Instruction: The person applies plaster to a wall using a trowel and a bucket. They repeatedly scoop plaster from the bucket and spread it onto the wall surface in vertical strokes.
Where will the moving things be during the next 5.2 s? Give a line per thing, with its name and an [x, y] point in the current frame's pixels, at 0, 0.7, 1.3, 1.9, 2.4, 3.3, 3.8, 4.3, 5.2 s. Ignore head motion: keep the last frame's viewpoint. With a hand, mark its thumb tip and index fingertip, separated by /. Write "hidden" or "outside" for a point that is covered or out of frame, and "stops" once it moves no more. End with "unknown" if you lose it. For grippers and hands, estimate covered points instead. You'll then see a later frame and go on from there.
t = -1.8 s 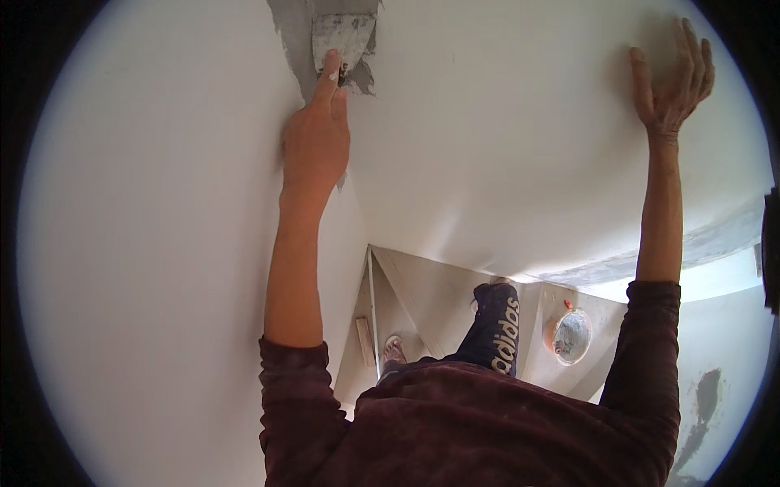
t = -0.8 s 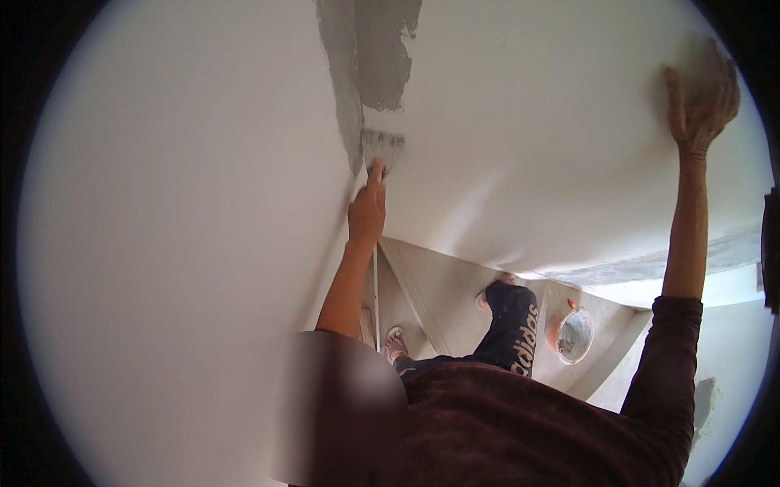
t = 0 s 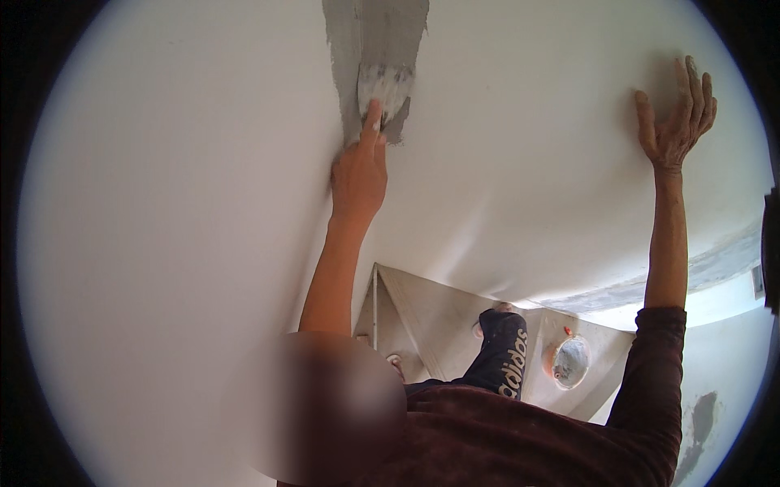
putty knife with black and yellow handle: [379, 110] [383, 107] outside [373, 66] [371, 247] hidden hidden outside hidden
left hand: [383, 140]/[374, 103] [382, 142]/[376, 102] [384, 25]/outside [367, 109]/[367, 62] [372, 260]/[367, 241] [291, 445]/[239, 439] unknown
right hand: [638, 87]/[673, 61] [624, 77]/[660, 48] [636, 84]/[669, 57] [672, 110]/[712, 88] [653, 98]/[686, 77] unknown

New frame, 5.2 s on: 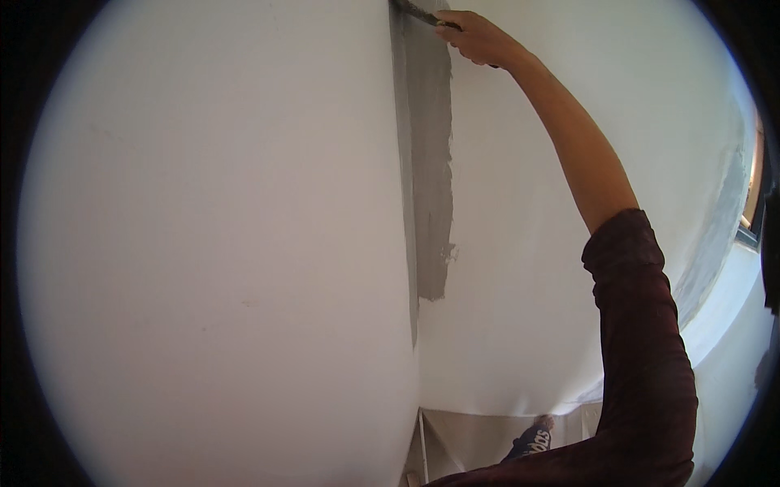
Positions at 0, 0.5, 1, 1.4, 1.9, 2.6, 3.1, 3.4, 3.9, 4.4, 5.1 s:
putty knife with black and yellow handle: [427, 17] [437, 148] [421, 238] [449, 110] [422, 165] [438, 140] [431, 179] [435, 301] [478, 339] [488, 208] [445, 109]
right hand: [440, 29]/[434, 19] [455, 166]/[439, 144] [430, 263]/[423, 235] [457, 137]/[450, 114] [433, 185]/[423, 164] [454, 163]/[444, 140] [446, 196]/[431, 175] [450, 311]/[437, 296] [494, 337]/[466, 347] [579, 249]/[563, 210] [598, 192]/[616, 156]

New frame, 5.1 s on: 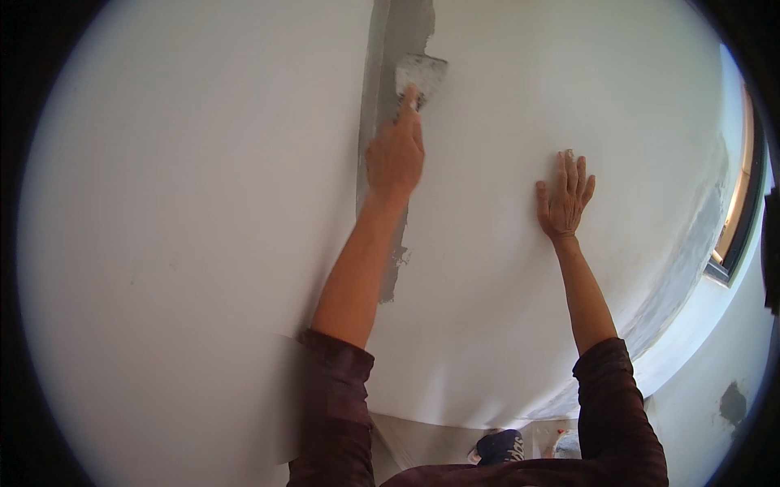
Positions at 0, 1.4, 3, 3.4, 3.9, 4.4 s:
putty knife with black and yellow handle: [414, 94] [401, 76] [374, 74] [383, 143] [382, 223] [389, 16]
left hand: [415, 121]/[410, 93] [399, 93]/[395, 78] [381, 65]/[370, 66] [380, 161]/[378, 145] [382, 249]/[379, 224] [410, 22]/[393, 15]

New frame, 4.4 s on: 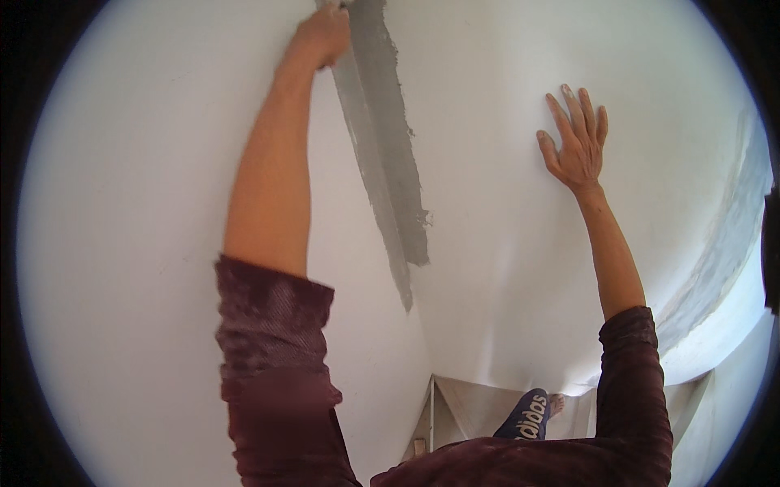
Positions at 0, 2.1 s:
putty knife with black and yellow handle: [329, 12] [426, 303]
left hand: [345, 11]/[336, 8] [427, 320]/[421, 301]
right hand: [546, 131]/[550, 98] [532, 134]/[533, 108]

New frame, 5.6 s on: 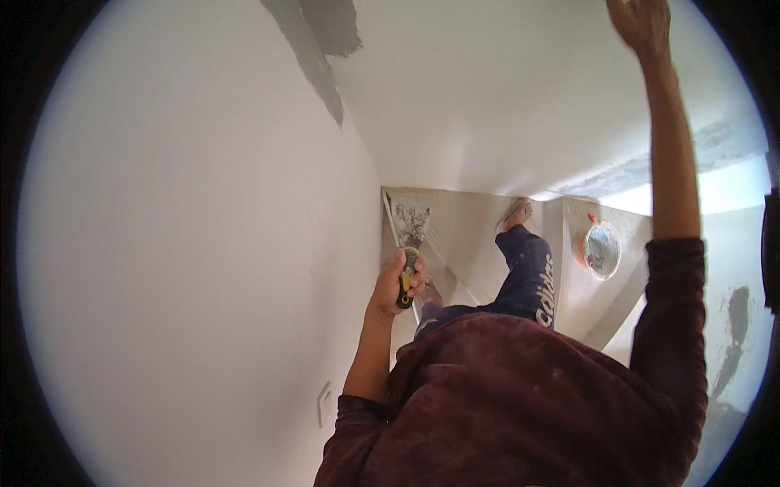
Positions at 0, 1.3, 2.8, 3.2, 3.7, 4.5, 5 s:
putty knife with black and yellow handle: [411, 243] [475, 265] [439, 294] [498, 258] [576, 231] [654, 279] [667, 311]
pointed trowel with wooden handle: [595, 256] [595, 256] [595, 256] [595, 256] [601, 255] [655, 308] [669, 325]
left hand: [399, 248]/[414, 268] [470, 271]/[466, 284] [449, 300]/[442, 306] [496, 259]/[490, 273] [576, 232]/[567, 243] [654, 274]/[639, 283] [667, 301]/[649, 310]
right hand: [601, 1]/outside [594, 280]/[596, 288] [559, 285]/[561, 268] [586, 289]/[590, 291] [597, 263]/[585, 273] [625, 322]/[632, 321] [637, 341]/[650, 335]

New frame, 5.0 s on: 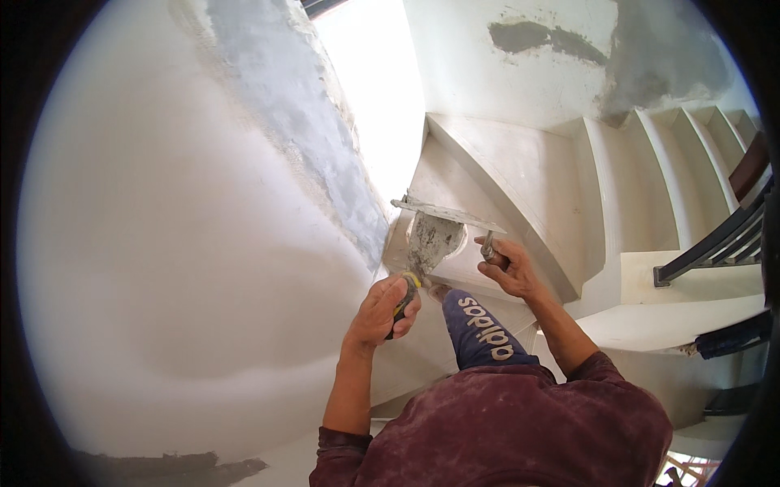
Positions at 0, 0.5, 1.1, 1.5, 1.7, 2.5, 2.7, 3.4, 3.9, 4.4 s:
putty knife with black and yellow handle: [420, 263] [422, 296] [379, 298] [399, 296] [411, 296] [401, 243] [399, 220] [427, 254] stops
pointed trowel with wooden handle: [463, 219] [488, 228] [527, 195] [471, 219] [442, 246] [478, 264] [497, 205] [449, 242] stops
left hand: [401, 277]/[417, 294] [400, 310]/[427, 315] [363, 324]/[388, 326] [374, 317]/[385, 333] [387, 315]/[395, 335] [379, 259]/[400, 277] [386, 240]/[394, 255] [422, 261]/[420, 269] [425, 257]/[424, 265] [421, 257]/[423, 263]
right hand: [481, 267]/[478, 243] [511, 263]/[518, 251] [550, 245]/[544, 215] [544, 236]/[508, 264] [510, 245]/[494, 280] [525, 257]/[521, 277] [518, 255]/[522, 246] [463, 269]/[468, 266] stops

